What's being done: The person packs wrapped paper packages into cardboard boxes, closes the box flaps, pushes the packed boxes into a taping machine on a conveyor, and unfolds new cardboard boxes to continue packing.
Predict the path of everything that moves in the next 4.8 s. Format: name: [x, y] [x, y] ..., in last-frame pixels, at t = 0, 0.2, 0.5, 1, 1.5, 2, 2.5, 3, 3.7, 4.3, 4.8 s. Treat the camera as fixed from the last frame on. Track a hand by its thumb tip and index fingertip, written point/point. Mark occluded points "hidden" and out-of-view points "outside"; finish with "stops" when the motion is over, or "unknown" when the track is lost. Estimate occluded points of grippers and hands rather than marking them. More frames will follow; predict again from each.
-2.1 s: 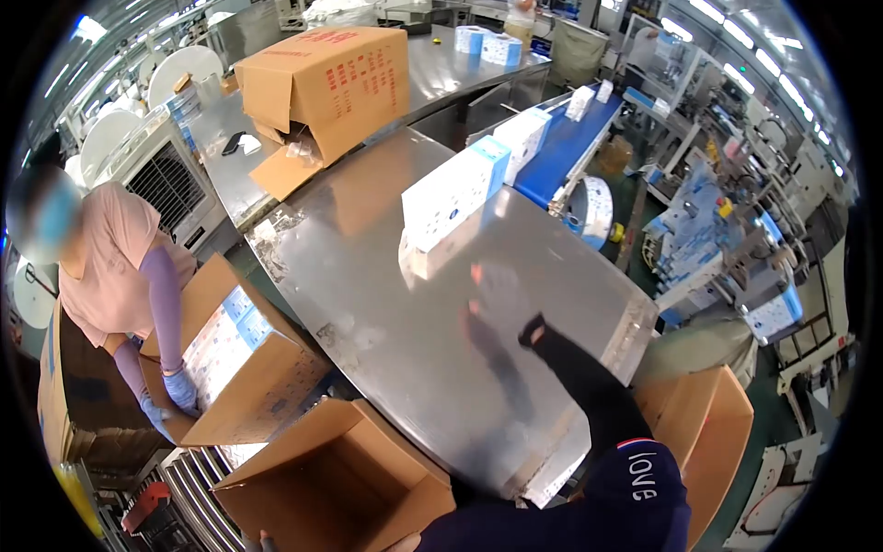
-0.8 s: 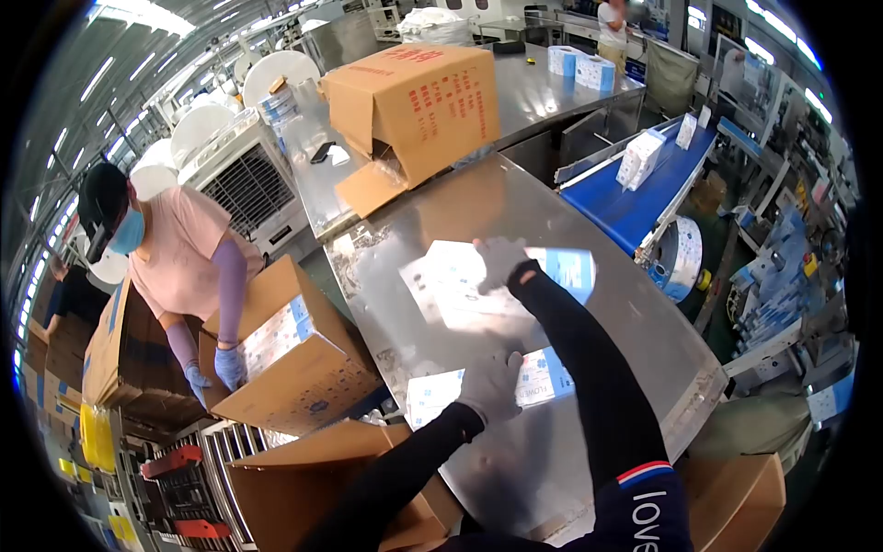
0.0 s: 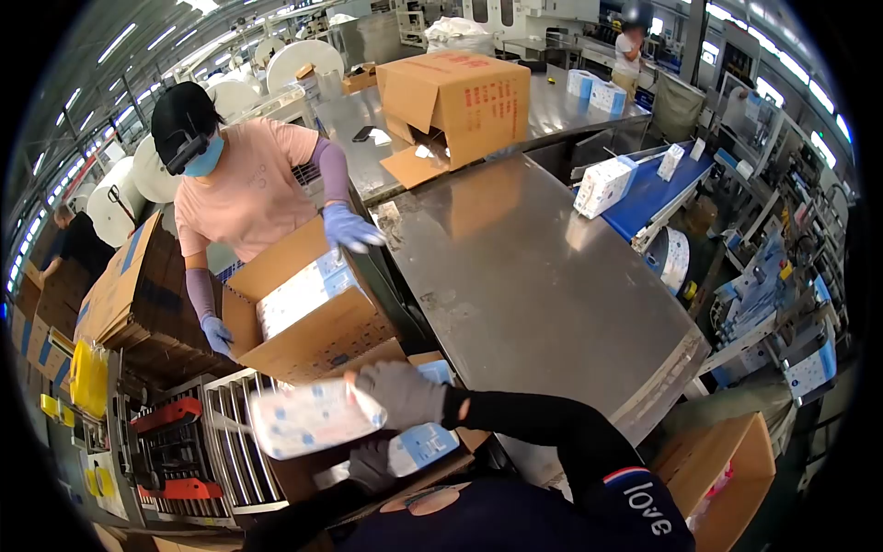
white and blue paper package: [393, 455] [419, 464] [434, 451] hidden hidden hidden hidden hidden hidden hidden hidden
white and blue paper package: [345, 411] [403, 431] [411, 424] [423, 428] [419, 439] [425, 455] [425, 455] [425, 455] [425, 455] hidden hidden
white and blue paper package: [604, 186] [604, 186] [604, 186] [559, 201] [539, 288] [387, 405] [393, 410] stops
white and blue paper package: [671, 161] [671, 161] [671, 161] [671, 161] [671, 161] [671, 161] [671, 161] [671, 161] [536, 298] [401, 474] [430, 463]
left hand: [399, 471]/[382, 444] [432, 482]/[410, 469] [421, 477]/[410, 466] [409, 459]/[399, 449] [419, 448]/[404, 416] [415, 455]/[407, 430] [400, 451]/[385, 424] [400, 455]/[383, 427] [386, 445]/[379, 434] [320, 456]/[315, 457] [384, 501]/[386, 485]
right hand: [375, 413]/[351, 376] [413, 441]/[387, 423] [426, 432]/[394, 410] [532, 197]/[530, 195] [551, 298]/[560, 250] [406, 415]/[368, 411] [415, 442]/[393, 415] [568, 210]/[554, 190] [548, 297]/[563, 272] [427, 476]/[400, 442] [641, 463]/[659, 447]

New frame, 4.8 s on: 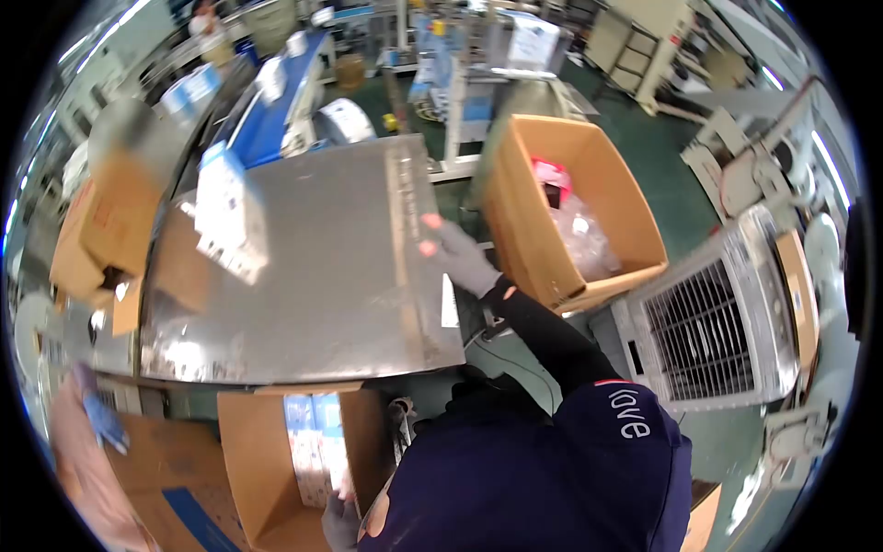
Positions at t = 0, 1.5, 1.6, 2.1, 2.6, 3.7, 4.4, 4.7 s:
bunch of clear plastic hooks: hidden [550, 246] [556, 241] [599, 199] [357, 247] [338, 265] stops
left hand: [355, 502]/[343, 493] [544, 231]/[556, 233] [546, 234]/[554, 235] [580, 187]/[589, 181] [332, 230]/[335, 220] [268, 307]/[284, 293] [278, 496]/[284, 497] [328, 500]/[332, 505]
right hand: [425, 246]/[426, 221] [554, 229]/[549, 232] [559, 222]/[552, 229] [595, 181]/[596, 189] [346, 215]/[342, 210] [289, 315]/[273, 295] [259, 373]/[246, 371] [225, 230]/[211, 227]

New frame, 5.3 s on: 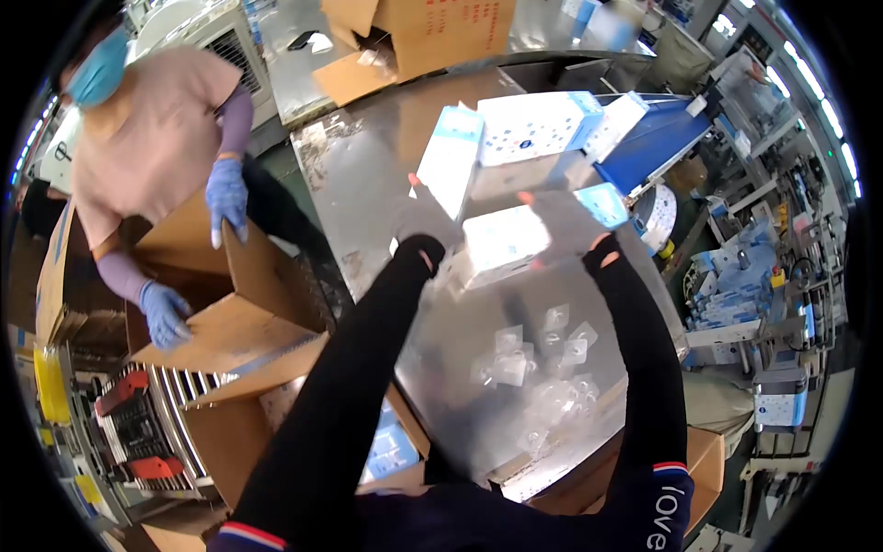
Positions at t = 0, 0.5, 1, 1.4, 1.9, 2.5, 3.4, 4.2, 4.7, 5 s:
open brown cardboard box: [304, 428] [304, 428] [304, 428] [304, 428] [304, 428] [230, 434] [186, 453] [108, 446] [113, 488] [113, 488]
white and blue paper package: [447, 168] [275, 368] [232, 469] [268, 454] [198, 461] [198, 461] hidden hidden hidden hidden
white and blue paper package: [538, 232] [515, 250] [203, 430] [211, 424] [178, 430] [178, 430] hidden hidden hidden hidden
left hand: [452, 230]/[408, 182] [232, 458]/[202, 417] [200, 486]/[190, 482] [280, 468]/[250, 435] [195, 475]/[161, 452] [150, 444]/[149, 434] [166, 461]/[156, 456] [111, 432]/[102, 429] outside outside
right hand: [536, 259]/[526, 202] [553, 279]/[582, 236] [217, 440]/[189, 416] [241, 427]/[210, 399] [231, 449]/[235, 407] [301, 422]/[314, 389] [233, 406]/[235, 384] [129, 409]/[130, 390] [321, 470]/[321, 459] [319, 453]/[318, 448]

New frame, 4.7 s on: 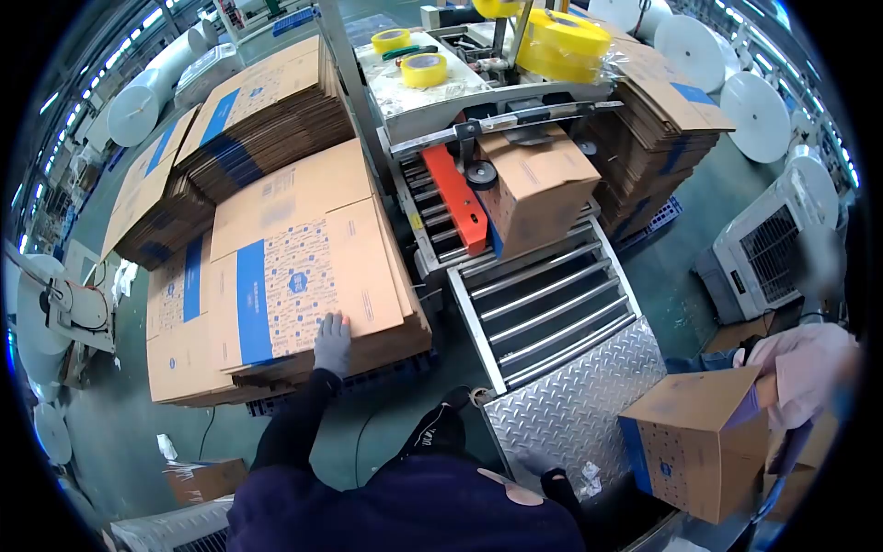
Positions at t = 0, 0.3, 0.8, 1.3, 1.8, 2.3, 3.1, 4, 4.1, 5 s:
brown cardboard box with blue stripe: [297, 269] [292, 269] [292, 270] [288, 267] [500, 468] [629, 549] outside [609, 462] [585, 443] [638, 532]
left hand: [345, 338]/[343, 316] [316, 311]/[315, 289] [399, 309]/[404, 290] [308, 341]/[306, 320] outside [614, 537]/[623, 528] [643, 551]/[636, 547] [637, 416]/[638, 384] [560, 348]/[542, 347] [625, 471]/[645, 450]
right hand: [514, 464]/[520, 459] [565, 494]/[564, 487] [555, 539]/[563, 528] [533, 512]/[541, 503] [549, 536]/[551, 514] outside outside [582, 525]/[577, 514] [578, 533]/[577, 519] outside

